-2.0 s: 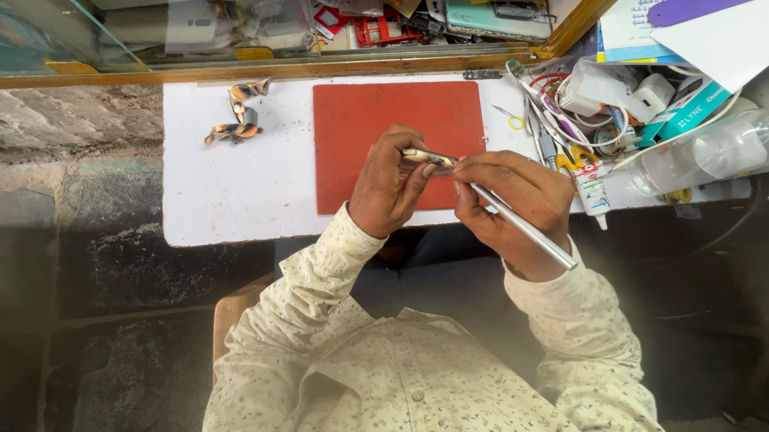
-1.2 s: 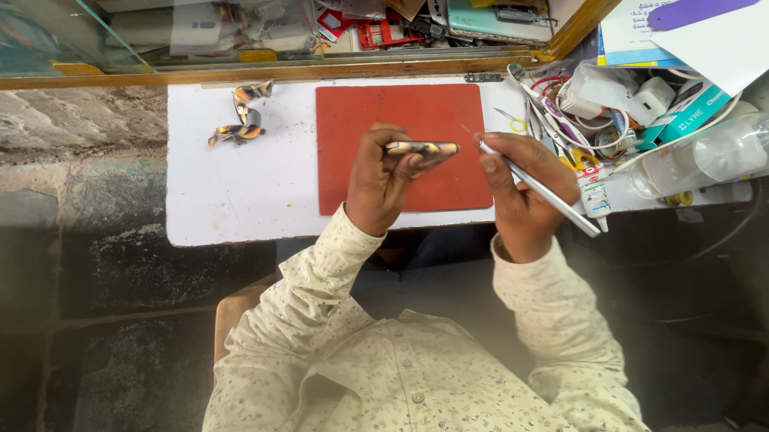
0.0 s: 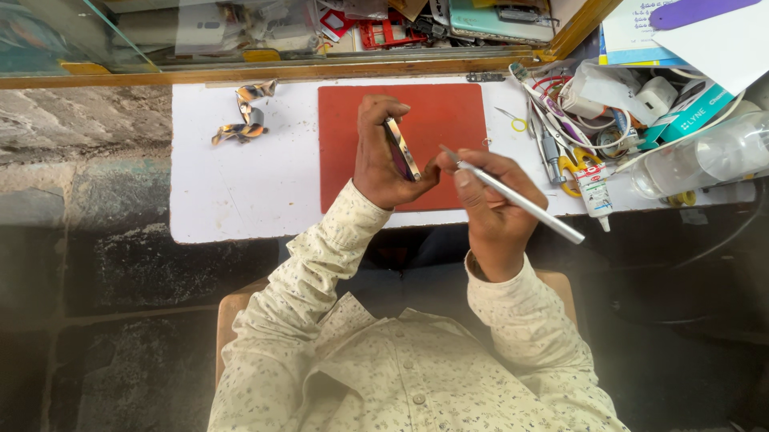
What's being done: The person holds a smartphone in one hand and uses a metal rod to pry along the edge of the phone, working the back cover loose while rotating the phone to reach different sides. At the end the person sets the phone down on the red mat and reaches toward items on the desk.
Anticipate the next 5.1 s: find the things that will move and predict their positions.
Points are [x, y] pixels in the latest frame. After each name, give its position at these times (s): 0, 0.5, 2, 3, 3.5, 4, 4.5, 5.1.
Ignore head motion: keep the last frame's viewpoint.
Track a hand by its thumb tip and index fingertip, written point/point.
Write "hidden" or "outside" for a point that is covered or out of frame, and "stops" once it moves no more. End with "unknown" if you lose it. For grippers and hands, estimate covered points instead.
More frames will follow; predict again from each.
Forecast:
smartphone with orange-and-black patterned skin: [401, 149] [405, 156] [417, 157] [368, 137] [383, 135] [421, 136] [443, 141] [457, 146]
silver metal craft knife: hidden [486, 198] [478, 203] [561, 134] [513, 120] [501, 119] [498, 112] [498, 112]
left hand: [439, 160]/[402, 106] [436, 176]/[410, 117] [448, 167]/[416, 118] [396, 148]/[368, 83] [389, 147]/[376, 74] [429, 147]/[432, 91] [458, 153]/[461, 116] [444, 156]/[448, 134]
right hand: [459, 168]/[463, 150] [432, 176]/[433, 161] [434, 173]/[440, 160] [486, 144]/[474, 174] [478, 128]/[490, 154] [488, 122]/[507, 134] [500, 122]/[509, 118] [459, 159]/[470, 134]

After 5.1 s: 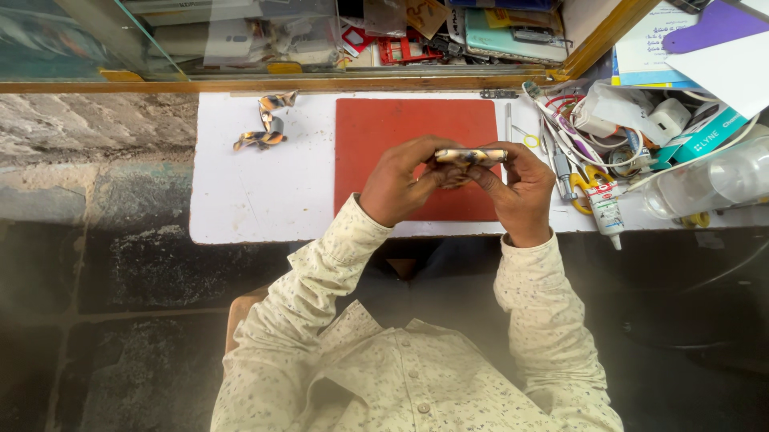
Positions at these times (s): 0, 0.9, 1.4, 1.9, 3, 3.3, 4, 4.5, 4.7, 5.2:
smartphone with orange-and-black patterned skin: [469, 160] [454, 156] [446, 151] hidden [447, 148] [449, 155] [453, 177] [428, 160] [420, 160] [411, 167]
left hand: [456, 169]/[461, 147] [451, 168]/[456, 148] [444, 156]/[450, 128] [436, 165]/[444, 153] [433, 162]/[460, 145] [439, 167]/[433, 149] [448, 190]/[437, 169] [431, 177]/[450, 119] [430, 183]/[434, 104] [422, 197]/[410, 134]
right hand: [471, 173]/[482, 149] [473, 156]/[472, 150] [464, 155]/[464, 144] [457, 162]/[458, 147] [614, 179]/[616, 181] [590, 205]/[595, 203] [469, 185]/[476, 148] [489, 164]/[494, 134] [513, 159]/[528, 149] [510, 156]/[522, 155]

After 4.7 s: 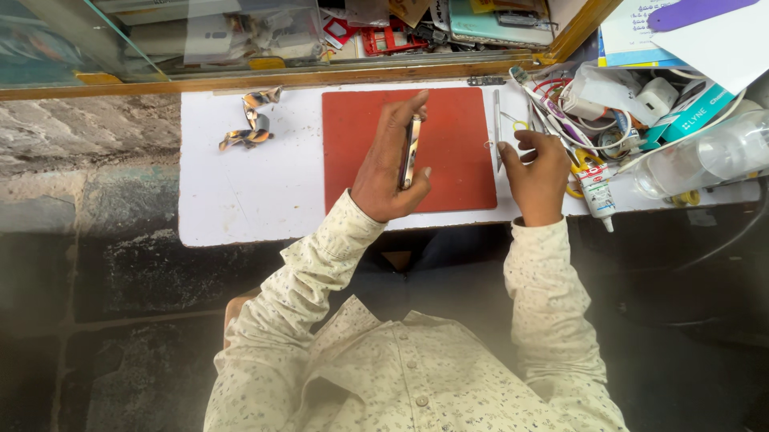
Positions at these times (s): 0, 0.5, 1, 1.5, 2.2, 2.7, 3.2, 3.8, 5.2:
smartphone with orange-and-black patterned skin: [410, 151] [401, 158] [420, 161] [423, 164] [422, 167] [424, 166] [426, 166] [412, 156] [413, 162]
silver metal craft knife: [497, 130] [500, 127] [559, 148] [527, 205] [497, 202] [495, 209] [500, 198] [513, 187] [480, 188]
left hand: [421, 174]/[421, 94] [413, 188]/[399, 125] [412, 181]/[416, 154] [428, 179]/[435, 157] [430, 188]/[440, 166] [430, 186]/[441, 164] [426, 180]/[417, 160] [439, 181]/[434, 116] [446, 188]/[429, 128]
right hand: [504, 146]/[519, 135] [501, 143]/[513, 141] [541, 158]/[547, 146] [475, 200]/[484, 186] [460, 191]/[462, 189] [465, 191]/[465, 189] [459, 184]/[459, 177] [461, 180]/[459, 170] [444, 186]/[444, 174]

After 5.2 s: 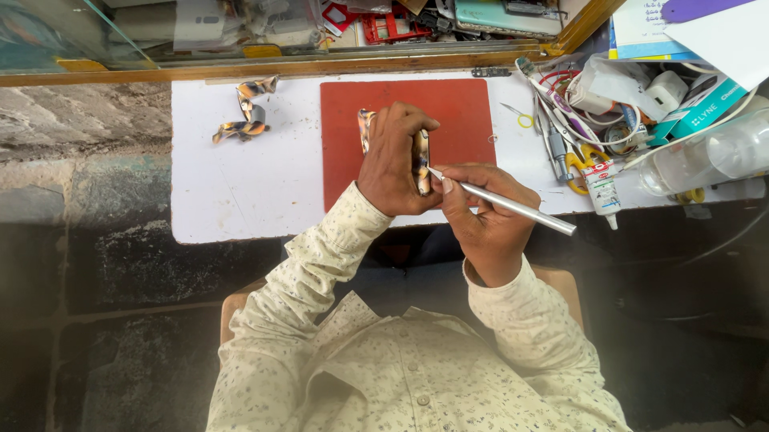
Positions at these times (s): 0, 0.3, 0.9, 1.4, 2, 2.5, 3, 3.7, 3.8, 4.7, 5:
smartphone with orange-and-black patterned skin: [415, 156] [411, 152] [391, 149] [389, 152] [392, 153] [395, 155] [396, 155] [396, 156] [397, 156] [392, 152] [392, 151]
silver metal craft knife: [500, 200] [503, 195] [490, 207] [486, 207] [494, 202] [489, 208] [494, 206] [486, 217] [483, 219] [497, 207] [494, 211]
left hand: [448, 183]/[431, 121] [455, 181]/[424, 113] [421, 169]/[399, 140] [419, 170]/[401, 144] stops

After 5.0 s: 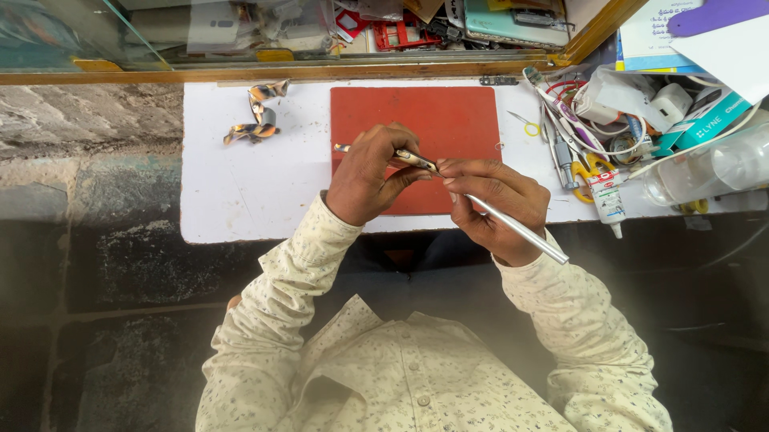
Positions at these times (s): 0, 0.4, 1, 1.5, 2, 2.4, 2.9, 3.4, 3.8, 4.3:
silver metal craft knife: [501, 217] [500, 217] [521, 201] [506, 210] [502, 212] [499, 218] [528, 198] [508, 195] [501, 198] [521, 180]
right hand: [454, 185]/[451, 177] [452, 185]/[449, 180] [472, 189]/[462, 184] [454, 183]/[452, 176] [456, 183]/[449, 178] [456, 200]/[448, 189] [463, 182]/[461, 169] [449, 177]/[448, 166] [450, 178]/[451, 164] [459, 174]/[459, 166]

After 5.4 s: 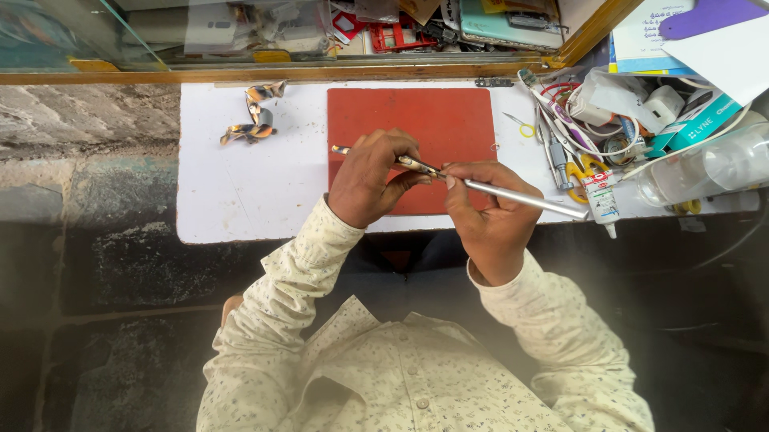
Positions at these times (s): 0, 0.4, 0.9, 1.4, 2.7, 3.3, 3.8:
smartphone with orange-and-black patterned skin: [400, 161] [398, 163] [404, 150] [414, 138] [420, 159] [419, 152] [405, 138]
silver metal craft knife: [511, 194] [514, 187] [505, 171] [502, 158] [514, 151] [506, 152] [485, 166]
left hand: [428, 182]/[410, 155] [429, 177]/[408, 154] [425, 163]/[402, 131] [417, 143]/[408, 125] [441, 163]/[423, 134] [433, 156]/[419, 126] [384, 130]/[380, 111]
right hand: [451, 180]/[455, 169] [456, 175]/[460, 168] [472, 147]/[471, 135] [469, 135]/[467, 122] [461, 149]/[471, 126] [451, 139]/[464, 123] [439, 155]/[454, 128]

